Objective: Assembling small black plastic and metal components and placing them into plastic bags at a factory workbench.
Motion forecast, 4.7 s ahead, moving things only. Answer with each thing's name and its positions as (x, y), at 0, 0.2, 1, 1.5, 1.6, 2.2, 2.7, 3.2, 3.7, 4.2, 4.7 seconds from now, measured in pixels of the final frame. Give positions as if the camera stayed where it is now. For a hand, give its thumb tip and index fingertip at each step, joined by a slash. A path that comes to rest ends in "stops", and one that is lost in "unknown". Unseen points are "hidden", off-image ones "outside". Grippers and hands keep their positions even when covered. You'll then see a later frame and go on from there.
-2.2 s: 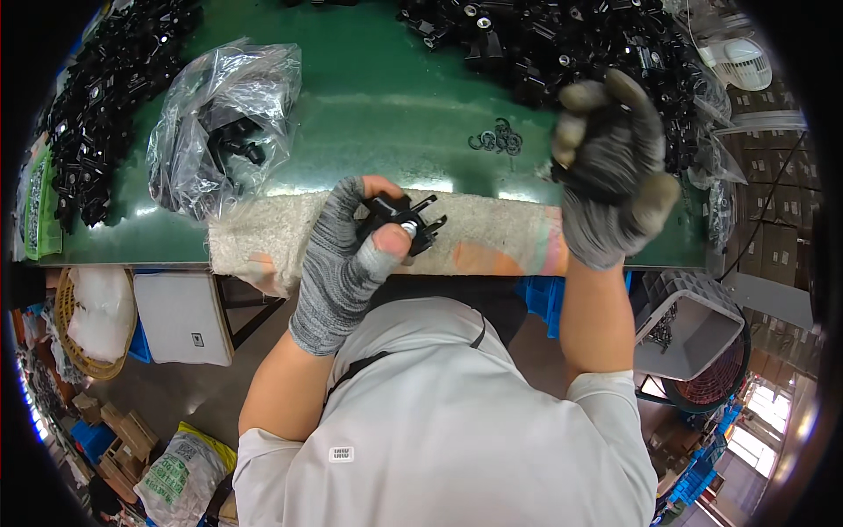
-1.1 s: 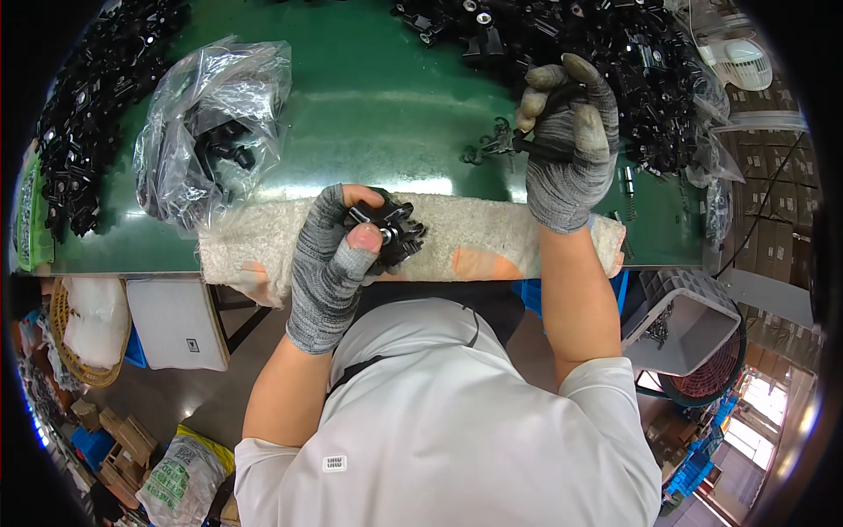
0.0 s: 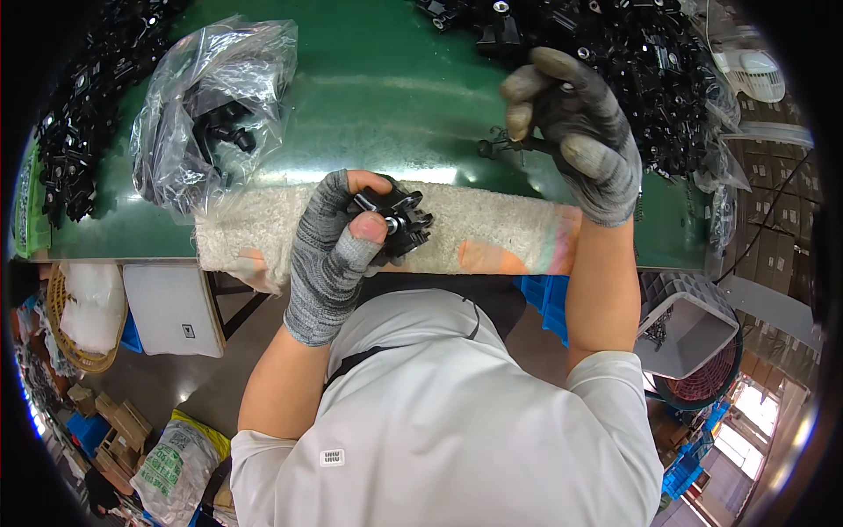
black pronged plastic assembly: (394, 221) (394, 220) (393, 220) (394, 224) (397, 225) (448, 211) (451, 209) (452, 212) (457, 207) (387, 219) (350, 225)
black-handled snap ring pliers: (540, 146) (542, 149) (543, 136) (558, 157) (560, 159) (589, 225) (577, 221) (567, 235) (526, 239) (447, 146) (294, 64)
left hand: (380, 220)/(383, 186) (377, 220)/(383, 188) (373, 217)/(383, 183) (376, 215)/(382, 188) (392, 211)/(388, 188) (446, 240)/(445, 169) (449, 241)/(448, 169) (457, 236)/(451, 175) (468, 221)/(456, 169) (413, 248)/(377, 181) (367, 254)/(346, 197)
right hand: (586, 156)/(533, 54) (602, 169)/(558, 56) (600, 105)/(560, 29) (603, 113)/(599, 69) (602, 121)/(595, 77) (741, 196)/(683, 30) (732, 160)/(629, 1) (722, 154)/outside (655, 190)/(621, 68) (379, 189)/(322, 68) (241, 108)/(230, 92)

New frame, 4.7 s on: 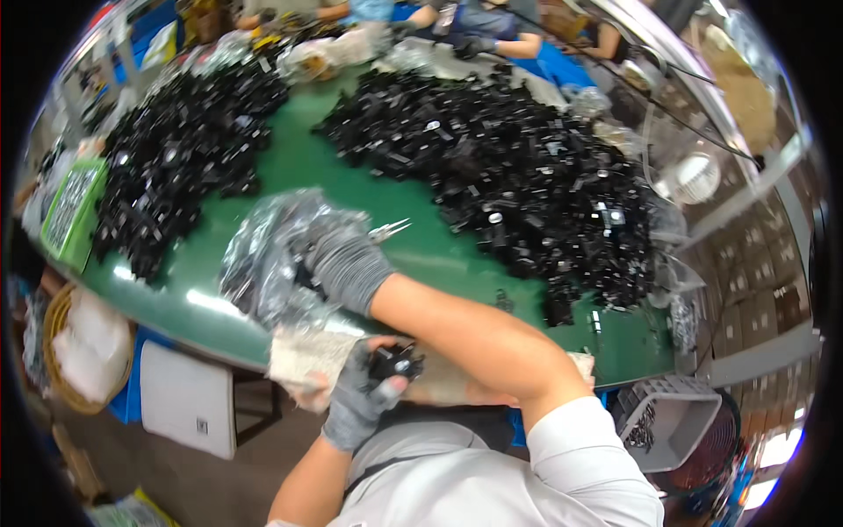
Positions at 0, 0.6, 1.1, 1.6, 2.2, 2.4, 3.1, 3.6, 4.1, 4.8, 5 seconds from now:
black pronged plastic assembly: (396, 362) (425, 347) (424, 353) (421, 352) (423, 349) (419, 348) (424, 352) (421, 357) (336, 267) (216, 195) hidden
black-handled snap ring pliers: (362, 242) (492, 347) (495, 361) (469, 341) (440, 361) (447, 356) (475, 336) (475, 357) (521, 348) (564, 338) (586, 346)
left hand: (408, 381)/(393, 344) (425, 361)/(416, 322) (427, 341)/(422, 328) (431, 344)/(422, 335) (420, 361)/(421, 324) (420, 360)/(423, 326) (437, 354)/(422, 329) (432, 362)/(420, 335) (341, 266)/(324, 233) (232, 195)/(221, 179) (272, 264)/(261, 228)
right hand: (321, 264)/(313, 248) (461, 341)/(463, 330) (473, 356)/(469, 318) (521, 285)/(490, 244) (477, 370)/(440, 293) (493, 375)/(440, 290) (537, 273)/(487, 223) (544, 334)/(504, 256) (558, 336)/(550, 263) (578, 329)/(586, 278) (622, 326)/(631, 298)

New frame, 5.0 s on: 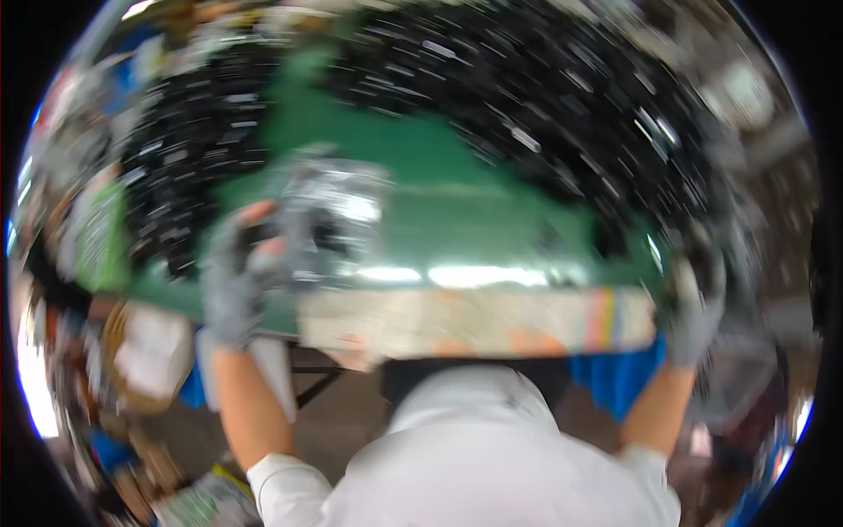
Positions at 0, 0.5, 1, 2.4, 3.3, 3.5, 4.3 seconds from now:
black-handled snap ring pliers: (642, 288) (675, 294) hidden (654, 286) (571, 345) (587, 310) (636, 290)
black pronged plastic assembly: hidden (601, 233) (599, 230) (470, 312) (515, 314) (502, 315) (346, 298)
left hand: (275, 243)/(259, 208) (427, 355)/(415, 296) (488, 347)/(482, 306) (506, 336)/(479, 282) (521, 340)/(511, 289) (512, 339)/(495, 295) (312, 312)/(331, 277)
right hand: (683, 265)/(692, 230) (670, 290)/(676, 283) (613, 222)/(624, 207) (660, 292)/(653, 264) (551, 322)/(533, 311) (570, 322)/(572, 260) (624, 296)/(622, 262)

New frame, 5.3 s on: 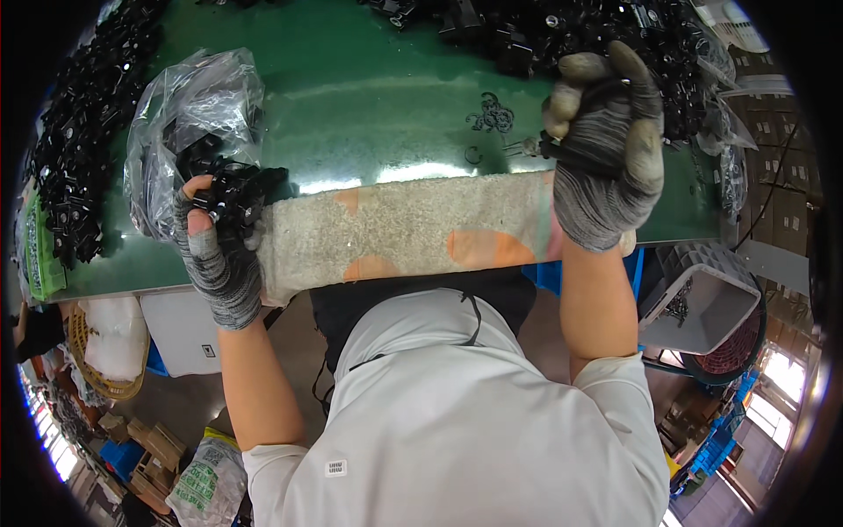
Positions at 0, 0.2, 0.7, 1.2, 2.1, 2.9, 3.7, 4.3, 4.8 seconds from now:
black-handled snap ring pliers: (560, 150) (535, 147) (521, 154) (522, 151) (537, 146) hidden hidden hidden (539, 156)
black pronged plastic assembly: (241, 192) (242, 194) (243, 195) (243, 194) (245, 194) (255, 166) (323, 161) (376, 160) (419, 186)
small black retaining ring: (473, 155) (473, 155) (473, 155) (473, 155) (487, 150) hidden hidden hidden (444, 181)
left hand: (192, 217)/(212, 181) (194, 217)/(209, 180) (194, 220)/(208, 182) (193, 219)/(211, 180) (191, 219)/(214, 177) (261, 164)/(256, 151) (411, 83)/(398, 71) (410, 155)/(393, 148) (416, 213)/(398, 149)
right hand: (664, 154)/(615, 48) (621, 135)/(582, 42) (589, 166)/(557, 58) (599, 144)/(576, 49) (609, 147)/(595, 55) (599, 115)/(565, 51) (470, 107)/(472, 81) (554, 81)/(539, 25) (700, 76)/outside

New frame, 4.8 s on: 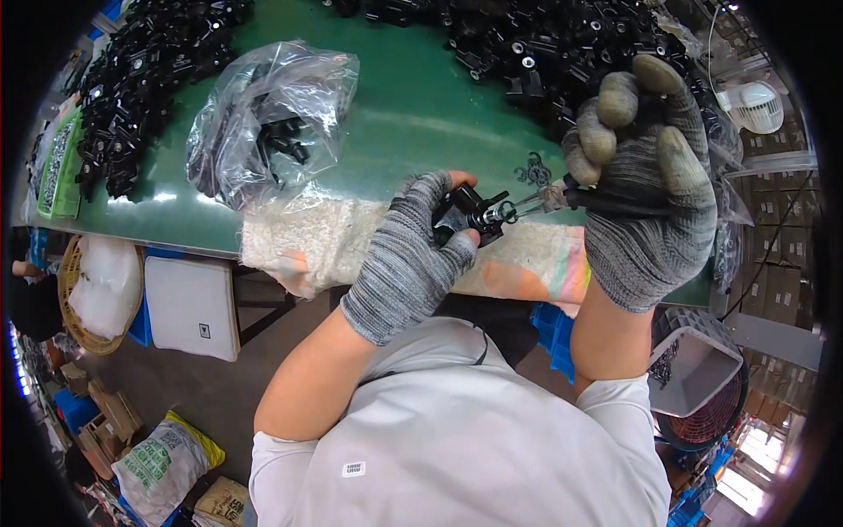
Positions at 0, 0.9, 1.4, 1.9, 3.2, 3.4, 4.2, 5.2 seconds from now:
black-handled snap ring pliers: (586, 199) (532, 206) (565, 242) (364, 101) (481, 140) (490, 142) (514, 164) (414, 185)
black pronged plastic assembly: (472, 216) (474, 221) (426, 211) (353, 210) (388, 198) (386, 198) (391, 205) (391, 207)
left hand: (465, 238)/(461, 183) (477, 231)/(466, 190) (441, 248)/(420, 185) (365, 240)/(340, 186) (415, 223)/(390, 163) (412, 220)/(391, 165) (399, 185)/(391, 177) (396, 223)/(394, 173)
right hand: (686, 159)/(638, 54) (611, 174)/(584, 94) (623, 264)/(582, 58) (297, 130)/(293, 115) (405, 242)/(409, 186) (407, 232)/(412, 184) (656, 75)/outside (626, 199)/outside

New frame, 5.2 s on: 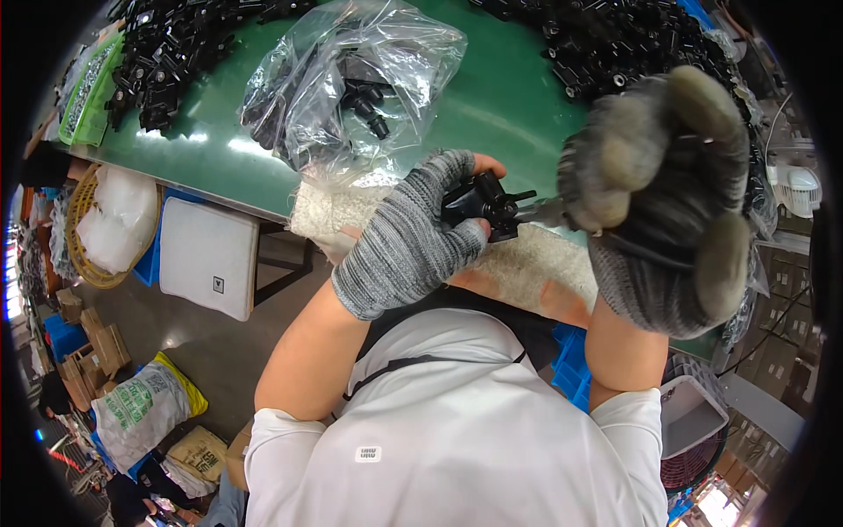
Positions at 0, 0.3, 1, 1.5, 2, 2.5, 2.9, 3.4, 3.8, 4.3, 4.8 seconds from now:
black-handled snap ring pliers: (599, 227) (565, 222) (589, 203) (597, 235) (653, 255) (648, 262) (632, 120) (539, 33) (581, 171) (695, 267) (682, 277)
black pronged plastic assembly: (485, 207) (468, 203) (481, 211) (483, 218) (469, 178) outside hidden hidden hidden hidden hidden
black pronged plastic assembly: hidden hidden hidden hidden hidden hidden hidden outside (453, 99) (519, 241) (532, 247)
left hand: (488, 226)/(493, 172) (479, 221)/(490, 172) (509, 222)/(489, 184) (499, 230)/(488, 190) (474, 175)/(462, 136) outside (362, 156)/(348, 126) (440, 228)/(436, 188) (389, 119)/(444, 97) (511, 269)/(504, 194) (537, 274)/(531, 212)
right hand: (746, 303)/(673, 65) (689, 295)/(570, 77) (728, 142)/(642, 43) (689, 196)/(641, 84) (736, 276)/(711, 144) (692, 244)/(684, 171) (611, 107)/(613, 69) (483, 2)/outside (477, 124)/(493, 78) (684, 268)/(690, 256) (686, 274)/(712, 249)

